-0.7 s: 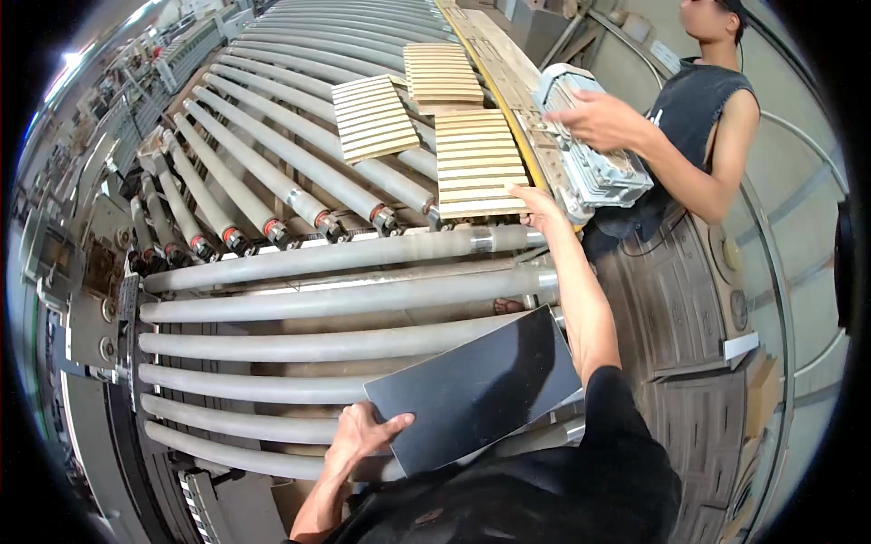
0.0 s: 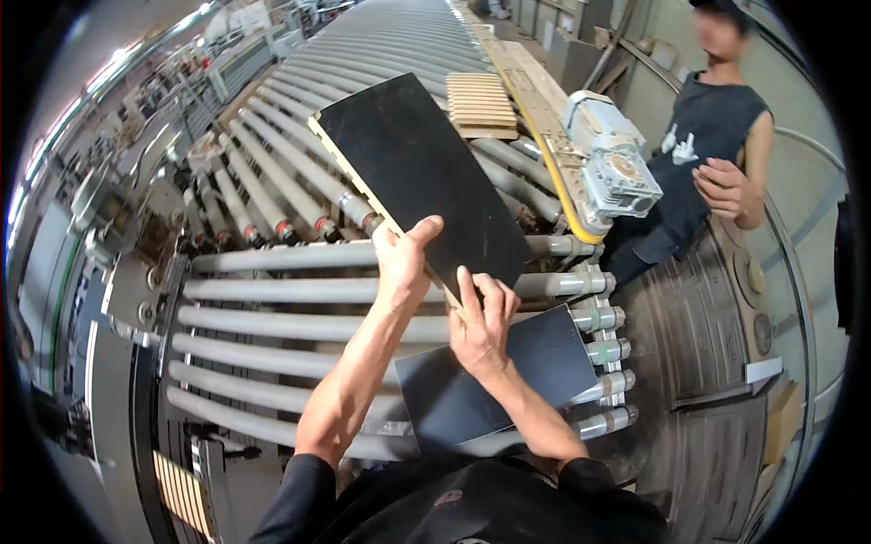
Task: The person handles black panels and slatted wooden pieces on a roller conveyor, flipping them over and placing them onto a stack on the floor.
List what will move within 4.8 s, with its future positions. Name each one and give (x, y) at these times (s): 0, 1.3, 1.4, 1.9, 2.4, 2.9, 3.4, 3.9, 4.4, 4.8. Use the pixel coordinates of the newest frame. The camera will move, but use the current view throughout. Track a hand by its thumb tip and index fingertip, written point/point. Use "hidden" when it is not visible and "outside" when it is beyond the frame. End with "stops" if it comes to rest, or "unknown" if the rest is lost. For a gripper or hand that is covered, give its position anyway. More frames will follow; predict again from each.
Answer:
black panel with slatted wooden back: (419, 184) (512, 243) (509, 226) (548, 330) (548, 330) (548, 330) (548, 330) (548, 330) (548, 330) hidden
black panel with slatted wooden back: (181, 492) (181, 492) (181, 492) (181, 492) (151, 322) (146, 324) (146, 324) (264, 330) (294, 335) (249, 341)
left hand: (437, 218)/(431, 204) (518, 265)/(513, 258) (545, 252)/(542, 253) (328, 343)/(312, 325) (191, 334)/(189, 338) (210, 375)/(218, 362) (242, 397)/(236, 366) (246, 353)/(250, 335) (286, 349)/(295, 337) (278, 340)/(293, 341)
right hand: (458, 306)/(465, 271) (576, 347)/(576, 336) (601, 340)/(594, 324) (448, 382)/(441, 364) (209, 291)/(219, 278) (256, 355)/(260, 335) (293, 266)/(271, 239) (552, 402)/(575, 405) (531, 391)/(533, 392) (510, 388)/(501, 375)

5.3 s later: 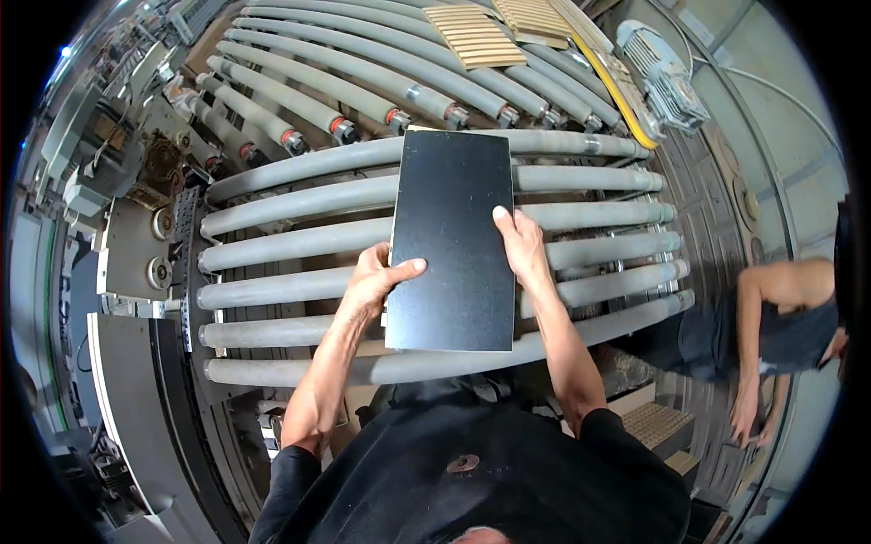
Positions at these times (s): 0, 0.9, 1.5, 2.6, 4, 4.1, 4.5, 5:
black panel with slatted wooden back: (453, 239) (515, 217) (510, 176) (295, 313) (466, 453) (472, 459) (510, 481) (512, 486)
black panel with slatted wooden back: (449, 242) (518, 220) (502, 163) (268, 381) (471, 460) (478, 465) (515, 484) (515, 488)
left hand: (425, 264)/(414, 252) (462, 304)/(420, 273) (476, 218)/(411, 196) (359, 370)/(343, 432) (495, 420)/(497, 404) (494, 432)/(493, 415) (519, 461)/(512, 442) (504, 451)/(506, 444)
right hand: (497, 209)/(501, 227) (602, 143)/(560, 143) (608, 117)/(565, 104) (218, 248)/(217, 293) (415, 509)/(419, 488) (429, 514)/(427, 492) (490, 523)/(482, 508) (497, 517)/(484, 510)

